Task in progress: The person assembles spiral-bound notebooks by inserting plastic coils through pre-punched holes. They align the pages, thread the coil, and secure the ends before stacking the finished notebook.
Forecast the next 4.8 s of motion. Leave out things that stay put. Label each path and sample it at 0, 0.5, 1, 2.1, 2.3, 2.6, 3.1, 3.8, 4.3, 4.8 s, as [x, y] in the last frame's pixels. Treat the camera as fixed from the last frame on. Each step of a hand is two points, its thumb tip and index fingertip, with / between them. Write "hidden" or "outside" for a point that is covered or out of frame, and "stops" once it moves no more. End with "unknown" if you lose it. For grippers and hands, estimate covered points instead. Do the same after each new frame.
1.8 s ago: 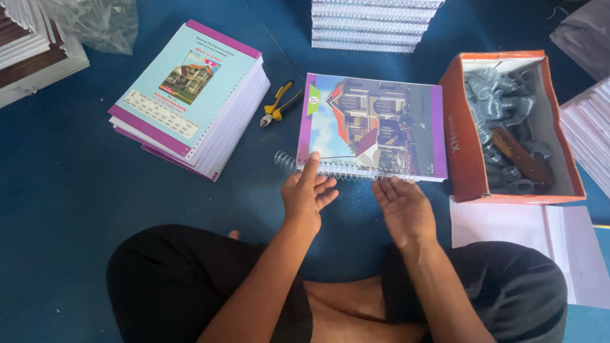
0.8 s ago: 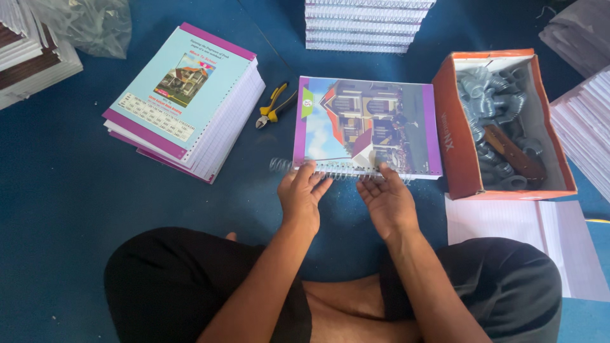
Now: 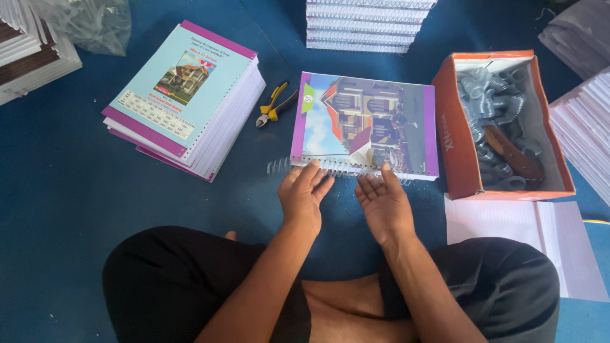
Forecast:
right hand: [388, 170]/[375, 172] [386, 167]/[379, 177] [386, 167]/[381, 173] [413, 178]/[410, 179] [417, 171]/[405, 173] [418, 166]/[398, 181] [396, 170]/[389, 170] [386, 163]/[372, 174] [388, 163]/[376, 173] [390, 164]/[380, 172]

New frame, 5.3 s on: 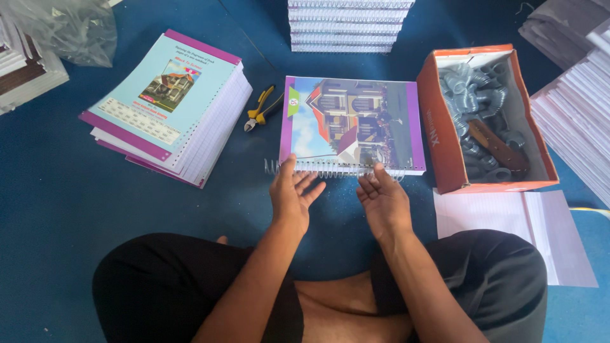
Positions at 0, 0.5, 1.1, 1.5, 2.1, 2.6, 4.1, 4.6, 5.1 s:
clear plastic spiral coil: [335, 171] [335, 171] [336, 170] [336, 169] [323, 166] stops
light blue cover sheet with purple borders: [165, 92] [165, 92] [165, 92] [165, 92] [165, 92] [165, 92] [162, 87] [155, 92] [148, 85]
left hand: [291, 159]/[298, 162] [299, 156]/[303, 165] [306, 156]/[308, 168] [333, 178]/[304, 206] [202, 130]/[189, 119] [197, 124]/[191, 113] [142, 119]/[140, 116] [125, 122]/[130, 119] [145, 135]/[144, 128]
right hand: [380, 165]/[373, 170] [388, 167]/[379, 171] [399, 177]/[394, 175] [399, 177]/[398, 177] [398, 163]/[402, 170] [235, 101]/[234, 86] [201, 159]/[189, 146] [211, 151]/[201, 134] [216, 141]/[211, 126]

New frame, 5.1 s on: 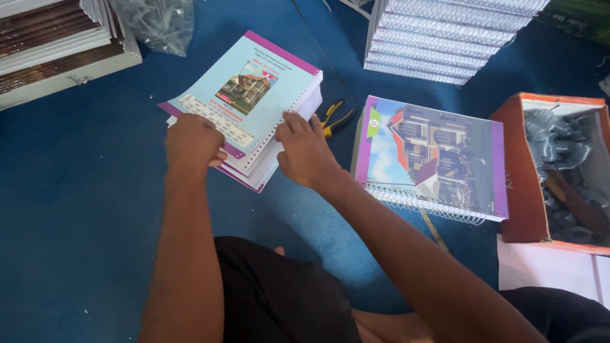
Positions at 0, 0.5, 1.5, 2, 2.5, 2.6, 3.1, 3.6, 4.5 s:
left hand: [218, 139]/[216, 132] [220, 142]/[215, 130] [226, 151]/[216, 135] [228, 154]/[217, 135] [234, 151]/[217, 135] [238, 145]/[220, 135] [260, 145]/[259, 124] [263, 140]/[263, 127] [262, 141]/[262, 128]
right hand: [285, 155]/[283, 139] [287, 158]/[281, 142] [287, 156]/[285, 147] [287, 159]/[284, 150] [289, 159]/[288, 156] [287, 159]/[288, 155] [289, 156]/[287, 151] [303, 135]/[299, 128] [306, 133]/[305, 122]

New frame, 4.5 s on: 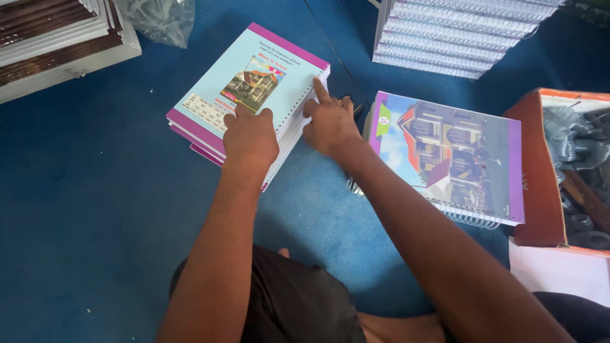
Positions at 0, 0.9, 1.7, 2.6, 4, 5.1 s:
clear plastic spiral coil: [429, 208] [429, 208] [429, 208] [416, 215] [420, 216] [424, 218]
left hand: [264, 138]/[265, 124] [286, 129]/[271, 115] [393, 213]/[384, 219] [370, 192]/[366, 194] [383, 193]/[379, 198] [389, 201]/[385, 199]
right hand: [311, 130]/[310, 118] [371, 133]/[365, 119] [487, 224]/[460, 221] [493, 218]/[466, 215] [469, 216]/[453, 218] [465, 212]/[450, 218]

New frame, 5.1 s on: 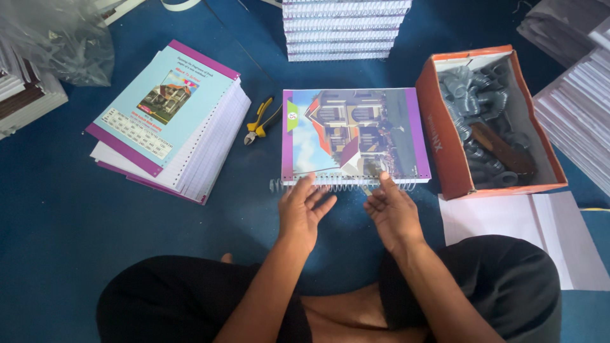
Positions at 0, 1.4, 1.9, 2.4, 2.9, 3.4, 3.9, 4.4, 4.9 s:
left hand: [310, 177]/[313, 177] [303, 178]/[304, 175] [307, 168]/[308, 182] [316, 172]/[316, 182] [317, 175]/[318, 182] [328, 180]/[328, 181] [320, 176]/[320, 179] stops
right hand: [387, 174]/[381, 184] [412, 181]/[400, 183] [401, 189]/[395, 181] [393, 188]/[390, 179] [383, 184]/[380, 182] [385, 183]/[372, 183] [380, 183]/[371, 183] [378, 183]/[369, 179] [383, 182]/[380, 187]

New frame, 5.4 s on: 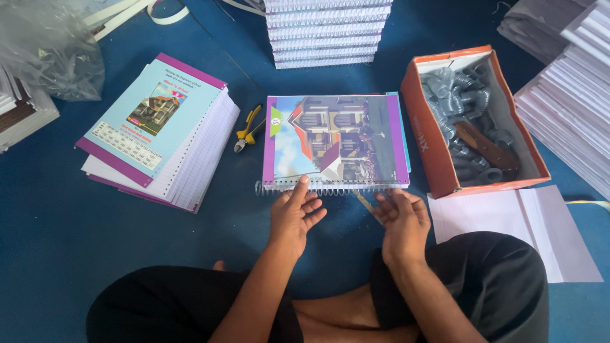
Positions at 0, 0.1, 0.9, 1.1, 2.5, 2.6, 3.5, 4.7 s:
left hand: [306, 179]/[310, 188] [306, 179]/[310, 188] [287, 179]/[291, 182] [288, 174]/[293, 189] [299, 181]/[299, 180] [303, 182]/[305, 181] [291, 175]/[304, 190] [286, 183]/[291, 181]
right hand: [400, 192]/[398, 194] [405, 191]/[403, 194] [399, 180]/[382, 177] [386, 190]/[382, 180] [381, 178]/[369, 186] [381, 175]/[369, 190] [406, 195]/[401, 191] [411, 171]/[392, 185]

